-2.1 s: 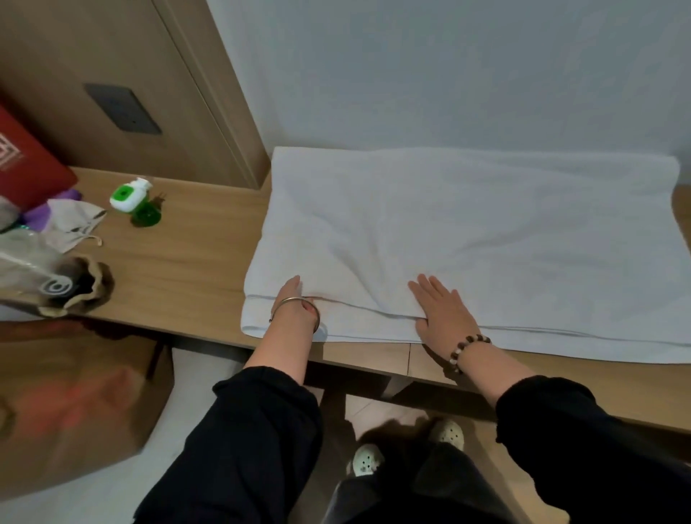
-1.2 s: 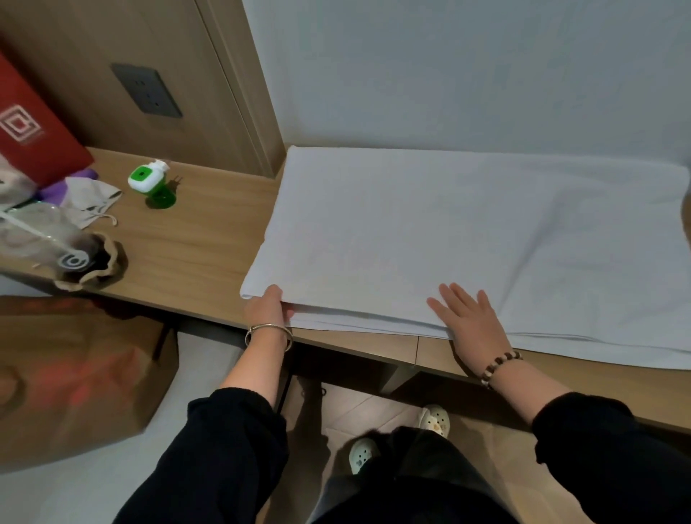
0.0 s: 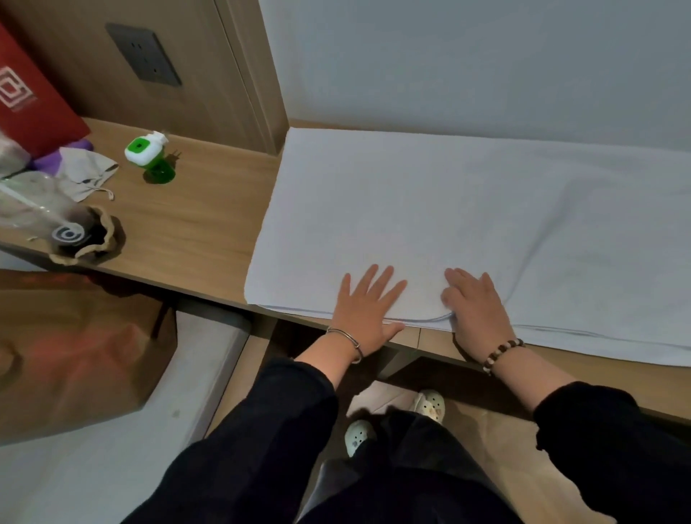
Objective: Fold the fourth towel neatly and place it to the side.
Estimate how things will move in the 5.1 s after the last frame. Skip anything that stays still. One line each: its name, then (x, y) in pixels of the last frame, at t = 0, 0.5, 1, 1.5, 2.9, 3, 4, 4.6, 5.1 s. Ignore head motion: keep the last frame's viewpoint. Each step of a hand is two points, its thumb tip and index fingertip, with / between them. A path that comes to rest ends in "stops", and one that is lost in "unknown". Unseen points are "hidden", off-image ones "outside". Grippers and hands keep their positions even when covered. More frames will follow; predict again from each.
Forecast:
white towel: (475, 232) (487, 230) (485, 230) (485, 229) (482, 233) (475, 235) (464, 232) (472, 241) (465, 245)
left hand: (402, 323)/(403, 280) (375, 312)/(392, 294) (433, 285)/(435, 275) (485, 298)/(489, 267) (532, 298)/(535, 263) (533, 298)/(534, 263) (531, 298)/(535, 263) (551, 286)/(525, 276) (534, 207)/(526, 177)
right hand: (465, 318)/(449, 304) (505, 322)/(470, 293) (539, 329)/(525, 277) (608, 357)/(597, 344) (574, 311)/(576, 277) (631, 315)/(647, 289) outside (619, 279)/(612, 296) (587, 207)/(595, 184)

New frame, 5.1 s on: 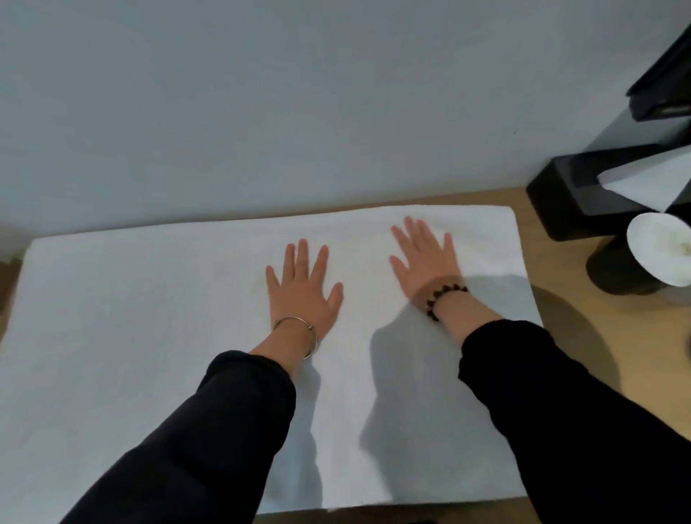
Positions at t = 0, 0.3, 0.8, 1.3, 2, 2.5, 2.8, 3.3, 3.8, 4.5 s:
white towel: (275, 351) (282, 351) (272, 348) (268, 346) (282, 343) (288, 342) (300, 340) (296, 345) (246, 347) (230, 345)
left hand: (334, 282)/(319, 245) (338, 279)/(322, 242) (337, 279)/(322, 242) (336, 279)/(322, 242) (334, 279)/(323, 242) (342, 275)/(328, 239) (326, 287)/(323, 253) (167, 336)/(153, 301) (101, 350)/(83, 318) (61, 311)/(34, 285)
right hand: (394, 256)/(397, 225) (417, 231)/(436, 203) (492, 207)/(512, 207) (483, 197)/(496, 224) (387, 261)/(387, 229) (382, 262)/(384, 230) (383, 256)/(390, 222) (200, 304)/(207, 266) (152, 293)/(157, 256) (159, 292)/(165, 257)

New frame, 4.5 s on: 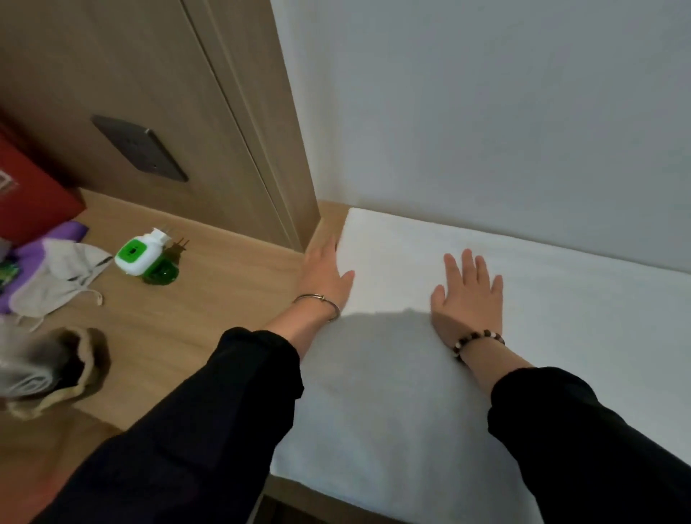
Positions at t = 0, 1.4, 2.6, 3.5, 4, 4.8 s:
white towel: (513, 373) (507, 402) (502, 387) (499, 382) (500, 383) (505, 384)
left hand: (351, 269)/(333, 237) (312, 429)/(299, 434) (309, 386)/(298, 394) (339, 287)/(319, 293) (328, 319)/(328, 321) (287, 408)/(283, 406)
right hand: (441, 287)/(451, 255) (390, 346)/(392, 344) (388, 337)/(394, 338) (371, 312)/(393, 321) (371, 307)/(395, 318) (354, 401)/(356, 353)

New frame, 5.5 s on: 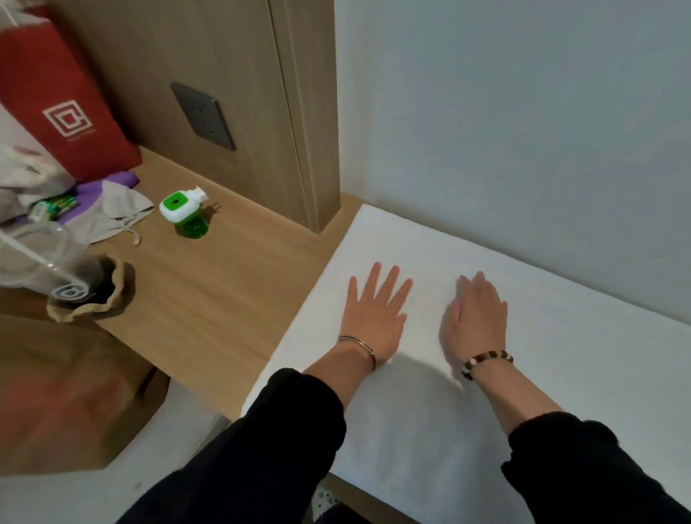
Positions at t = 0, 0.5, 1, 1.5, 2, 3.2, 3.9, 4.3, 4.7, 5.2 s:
white towel: (502, 389) (515, 384) (520, 386) (530, 410) (541, 430) (540, 411) (560, 414) (609, 442) (529, 410) (516, 418)
left hand: (401, 311)/(404, 276) (400, 263)/(397, 232) (358, 271)/(354, 241) (344, 328)/(347, 293) (352, 359)/(359, 324) (523, 391)/(529, 351) (574, 397)/(583, 356) (444, 366)/(450, 331) (325, 342)/(303, 328) (336, 290)/(338, 285)
right hand: (456, 303)/(463, 280) (450, 310)/(462, 280) (450, 309)/(464, 278) (452, 378)/(461, 341) (441, 400)/(446, 359) outside (641, 395)/(653, 360) (531, 394)/(551, 358) (414, 385)/(423, 345) (379, 338)/(380, 316)

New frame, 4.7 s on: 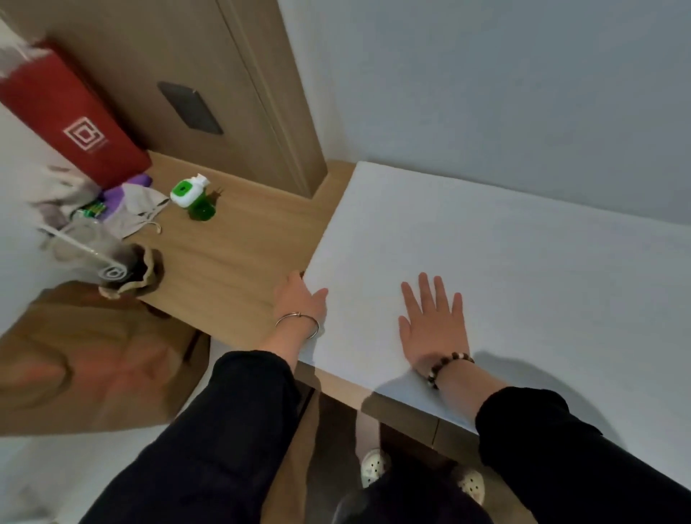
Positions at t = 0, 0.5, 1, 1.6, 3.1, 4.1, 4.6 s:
white towel: (507, 319) (487, 321) (577, 349) (473, 370) (469, 345) (464, 306) (476, 421)
left hand: (323, 289)/(305, 281) (318, 236)/(319, 231) (507, 365)/(517, 342) (413, 351)/(423, 306) (416, 294)/(406, 291) (374, 229)/(400, 204) (352, 364)/(391, 331)
right hand: (403, 312)/(409, 278) (366, 276)/(369, 259) (616, 343)/(599, 321) (537, 363)/(512, 301) (574, 316)/(570, 313) (604, 225)/(578, 215) (645, 414)/(625, 374)

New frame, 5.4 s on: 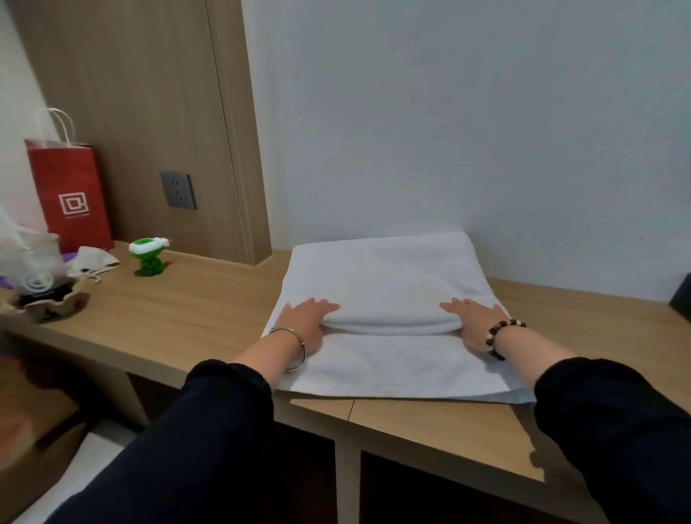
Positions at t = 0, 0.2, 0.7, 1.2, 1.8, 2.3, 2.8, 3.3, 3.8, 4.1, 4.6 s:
white towel: (389, 316) (389, 317) (387, 325) (387, 323) (387, 327) (385, 327) (389, 328) (387, 328) (389, 335) (388, 335) (384, 333)
left hand: (318, 324)/(337, 300) (297, 282)/(329, 260) (286, 354)/(322, 329) (305, 370)/(327, 336) (296, 378)/(328, 348) (300, 382)/(319, 360) (329, 396)/(330, 380) (349, 412)/(337, 368) (334, 411)/(343, 379) (330, 377)/(337, 358) (300, 339)/(312, 334)
right hand: (460, 326)/(442, 303) (474, 277)/(452, 259) (486, 355)/(454, 325) (480, 365)/(443, 327) (472, 349)/(435, 316) (453, 380)/(426, 346) (426, 392)/(415, 353) (409, 399)/(386, 344) (384, 428)/(395, 375) (380, 398)/(397, 368) (446, 324)/(441, 330)

